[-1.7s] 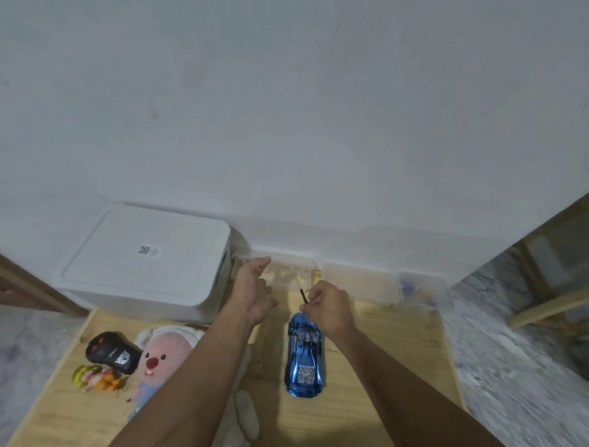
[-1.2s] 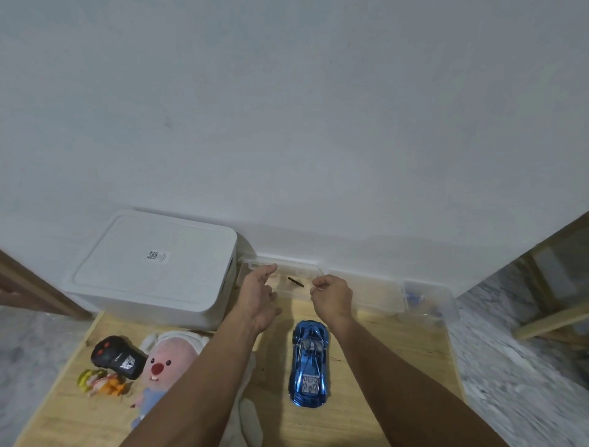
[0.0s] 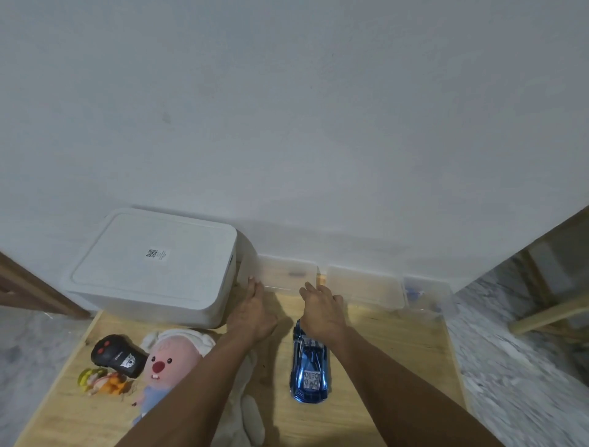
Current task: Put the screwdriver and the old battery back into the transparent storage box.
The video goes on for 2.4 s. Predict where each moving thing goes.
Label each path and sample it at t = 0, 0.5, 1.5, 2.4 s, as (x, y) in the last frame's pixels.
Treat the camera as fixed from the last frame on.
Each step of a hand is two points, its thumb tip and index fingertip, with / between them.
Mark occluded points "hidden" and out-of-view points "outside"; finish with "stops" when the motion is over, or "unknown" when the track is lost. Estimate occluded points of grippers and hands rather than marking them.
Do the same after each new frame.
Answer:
left hand: (270, 314)/(259, 278) (288, 311)/(285, 271) (286, 313)/(287, 272) (340, 322)/(331, 280)
right hand: (309, 314)/(302, 288) (337, 317)/(353, 280) (331, 324)/(342, 276) (389, 314)/(408, 291)

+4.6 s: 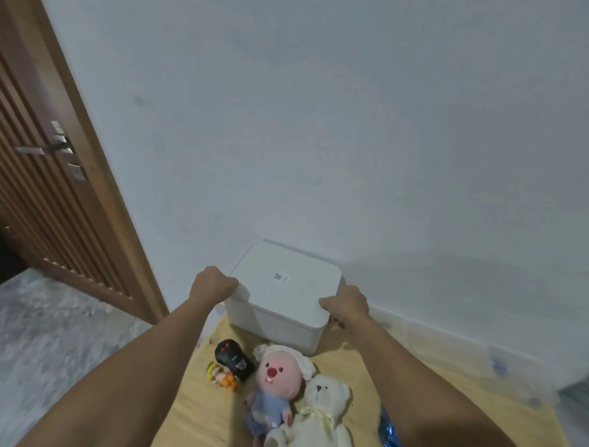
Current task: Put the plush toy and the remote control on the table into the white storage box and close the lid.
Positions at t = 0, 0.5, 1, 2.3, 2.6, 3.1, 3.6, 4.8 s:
white storage box lid: (283, 279) (280, 278) (280, 278) (282, 276) (283, 269) (312, 272) (417, 333) outside
left hand: (230, 285)/(222, 288) (237, 280)/(225, 282) (234, 280)/(227, 283) (241, 273)/(228, 274) (238, 260)/(231, 263) (257, 254)/(253, 261) (381, 331)/(355, 317) outside
right hand: (324, 302)/(332, 303) (321, 304)/(331, 305) (305, 310)/(319, 306) (312, 304)/(325, 303) (315, 291)/(329, 290) (346, 301)/(365, 302) (474, 385)/(485, 387) outside

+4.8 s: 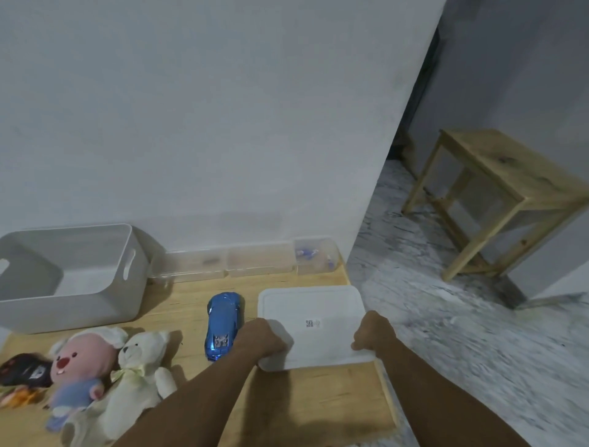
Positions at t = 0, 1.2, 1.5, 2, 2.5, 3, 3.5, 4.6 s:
white storage box lid: (313, 325) (244, 310) stops
pink plush toy in blue outfit: (81, 373) (81, 373) (81, 373) (76, 382) (5, 388) outside outside (35, 278)
white teddy bear: (132, 387) (132, 387) (132, 387) (130, 394) (115, 367) (40, 248) (47, 241) (81, 278)
left hand: (282, 335)/(267, 335) (165, 323)/(145, 315) (112, 331)/(100, 315) (94, 361)/(96, 333) (23, 378)/(47, 363) (1, 245)/outside (26, 238)/(16, 209) (53, 288)/(50, 286)
right hand: (348, 344)/(363, 330) (199, 325)/(216, 315) (146, 346)/(164, 331) (110, 380)/(142, 343) (91, 354)/(104, 334) (32, 229)/(57, 192) (50, 225)/(67, 193) (88, 276)/(112, 251)

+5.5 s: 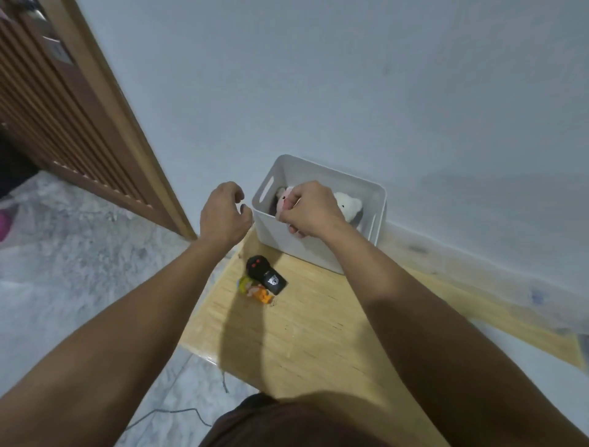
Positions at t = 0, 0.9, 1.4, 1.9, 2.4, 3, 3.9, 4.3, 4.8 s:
black remote control: (266, 275) (259, 270) (257, 263) (257, 193) (336, 207) (328, 232) (340, 235) stops
small yellow and orange figurine: (256, 290) (251, 291) (237, 287) (219, 217) (287, 181) (301, 192) (316, 208) stops
left hand: (243, 204)/(241, 198) (262, 303)/(239, 277) (251, 294)/(227, 272) (235, 231)/(208, 200) (301, 195)/(277, 158) (305, 207)/(299, 176) (310, 201)/(304, 188) (306, 222)/(303, 216) (330, 201)/(324, 178)
right hand: (280, 217)/(285, 214) (249, 276)/(261, 257) (250, 272)/(260, 253) (247, 200)/(256, 172) (335, 215)/(341, 199) (332, 235)/(324, 218) (355, 214)/(352, 203) (363, 225)/(365, 201) (380, 223)/(389, 199)

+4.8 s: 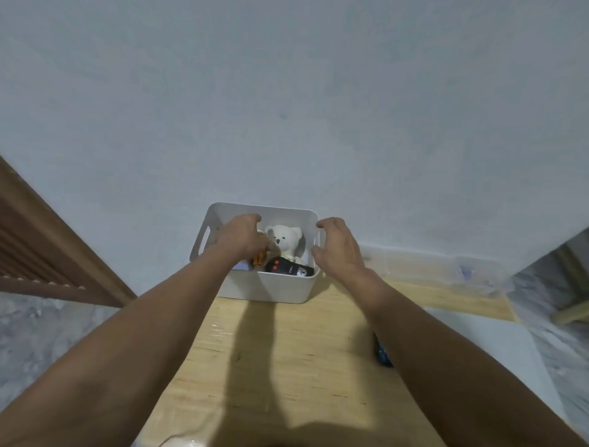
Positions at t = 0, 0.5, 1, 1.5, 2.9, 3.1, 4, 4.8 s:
white storage box lid: (492, 355) (492, 355) (492, 355) (493, 361) (390, 269) (338, 250) (258, 236) (260, 238)
left hand: (268, 237)/(257, 217) (389, 268)/(381, 253) (462, 359)/(442, 341) (488, 380)/(446, 352) (340, 248)/(319, 248) (286, 233)/(278, 242) (196, 235)/(197, 234) (248, 231)/(234, 210)
right hand: (317, 246)/(320, 221) (418, 285)/(424, 266) (506, 353)/(511, 334) (533, 391)/(544, 377) (454, 288)/(459, 287) (401, 269)/(406, 263) (319, 249)/(321, 243) (276, 236)/(294, 214)

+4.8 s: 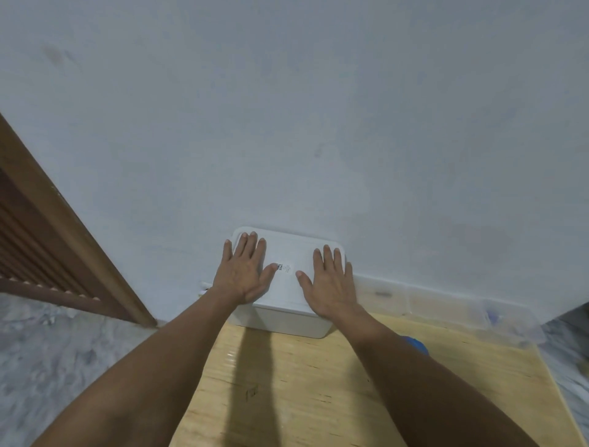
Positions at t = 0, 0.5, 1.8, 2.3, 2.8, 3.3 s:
blue toy car: (415, 347) (415, 347) (415, 347) (405, 375) (377, 375) (360, 379)
left hand: (273, 262)/(260, 239) (274, 261)/(262, 238) (262, 263)/(255, 273) (334, 389)/(332, 353) (318, 397)/(302, 348) (313, 400)/(300, 351)
right hand: (301, 269)/(320, 248) (303, 266)/(333, 246) (333, 265)/(347, 250) (395, 365)/(415, 345) (366, 384)/(390, 349) (342, 383)/(377, 355)

